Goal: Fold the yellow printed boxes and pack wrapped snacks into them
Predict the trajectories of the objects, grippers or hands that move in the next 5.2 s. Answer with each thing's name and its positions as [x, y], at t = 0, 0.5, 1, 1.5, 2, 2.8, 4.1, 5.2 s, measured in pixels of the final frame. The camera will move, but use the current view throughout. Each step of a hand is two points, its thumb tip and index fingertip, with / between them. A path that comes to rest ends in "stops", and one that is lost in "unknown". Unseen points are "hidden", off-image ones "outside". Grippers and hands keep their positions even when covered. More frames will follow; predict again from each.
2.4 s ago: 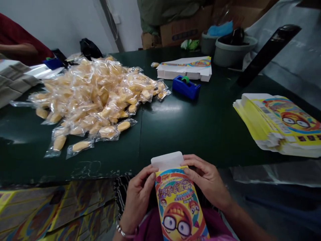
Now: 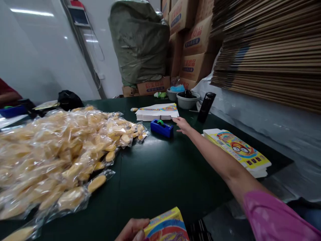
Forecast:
yellow printed snack box: hidden hidden [155, 218] [134, 175] [137, 183] [167, 184] [171, 180] [172, 182]
clear-wrapped yellow snack: [97, 182] [97, 182] [97, 182] [97, 182] [98, 183] [99, 185] [147, 178] hidden
right hand: [171, 119]/[171, 120] [170, 121]/[170, 123] [171, 128]/[171, 130] [159, 187]/[163, 193] [150, 183]/[137, 186] [170, 175]/[163, 164] [183, 195]/[171, 170] [183, 193]/[168, 172]

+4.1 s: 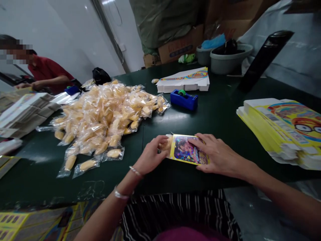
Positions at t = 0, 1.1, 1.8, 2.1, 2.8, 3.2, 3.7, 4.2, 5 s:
yellow printed snack box: [188, 149] [189, 151] [191, 150] [190, 153] [183, 156] [176, 157] [171, 202] outside outside
clear-wrapped yellow snack: hidden [150, 137] [131, 150] [160, 156] hidden hidden hidden hidden hidden
left hand: [166, 148]/[169, 142] [146, 142]/[149, 140] [127, 146]/[125, 146] [160, 148]/[158, 150] [175, 151]/[183, 153] [169, 152]/[172, 150] [160, 191]/[157, 169] [154, 214]/[158, 211] [161, 220]/[156, 220]
right hand: [199, 164]/[188, 140] [199, 162]/[186, 142] [201, 161]/[188, 141] [203, 165]/[189, 143] [195, 165]/[184, 147] [179, 148]/[169, 129] [180, 193]/[178, 163] [183, 204]/[180, 207] [184, 216]/[187, 221]

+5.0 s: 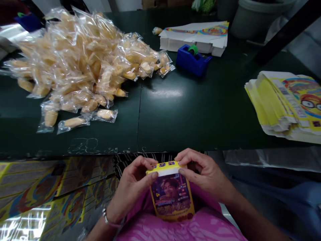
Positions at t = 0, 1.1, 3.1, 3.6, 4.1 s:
yellow printed snack box: [171, 191] [166, 188] hidden hidden [168, 113]
left hand: [157, 170]/[152, 171] [150, 159]/[152, 162] unknown
right hand: [180, 167]/[182, 171] [178, 164]/[175, 159] [207, 49]/[204, 53] [207, 51]/[204, 56] [181, 120]/[184, 130]

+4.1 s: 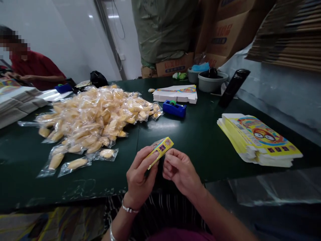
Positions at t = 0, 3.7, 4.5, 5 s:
yellow printed snack box: [261, 134] [256, 133] [174, 158] [153, 152]
left hand: [153, 161]/[159, 153] [152, 152]/[162, 146] [145, 140]/[141, 132] [143, 150]/[139, 138]
right hand: [165, 157]/[170, 163] [229, 130]/[238, 126] [175, 141]/[175, 144] [155, 143]/[157, 143]

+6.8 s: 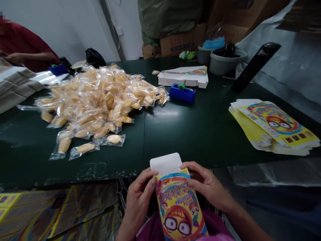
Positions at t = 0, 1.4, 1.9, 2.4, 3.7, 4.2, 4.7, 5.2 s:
yellow printed snack box: [179, 204] [192, 213] [190, 213] [189, 213] hidden hidden [157, 160] [159, 119]
left hand: [156, 176]/[158, 174] [173, 180]/[177, 170] [173, 185]/[176, 171] [173, 184]/[169, 185] unknown
right hand: [186, 177]/[181, 169] [195, 173]/[197, 181] [194, 178]/[197, 184] [191, 180]/[189, 183] [185, 83]/[187, 85] [193, 88]/[191, 90] [194, 90]/[193, 93] [184, 131]/[182, 138]

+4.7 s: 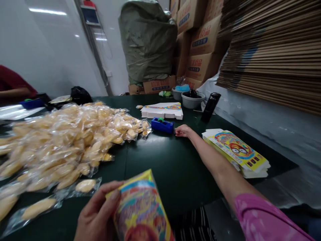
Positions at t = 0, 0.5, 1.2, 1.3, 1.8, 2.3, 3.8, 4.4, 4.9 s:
yellow printed snack box: [140, 211] [141, 163] [144, 182] [140, 190] [156, 188] [162, 175] [161, 173] stops
clear-wrapped yellow snack: [86, 185] [86, 185] [86, 185] [86, 185] [86, 185] [121, 175] [139, 179] hidden hidden
left hand: [123, 187]/[126, 185] [141, 186]/[152, 182] [126, 200]/[126, 194] [120, 190]/[116, 177] [117, 180]/[118, 175] [114, 181]/[118, 174] [129, 163]/[134, 163] [115, 154]/[110, 144] [113, 145]/[112, 145]
right hand: [175, 123]/[175, 125] [162, 176]/[163, 182] [150, 184]/[156, 185] [172, 180]/[176, 180] [173, 183]/[163, 175] [170, 185]/[159, 159] [171, 187]/[161, 163] stops

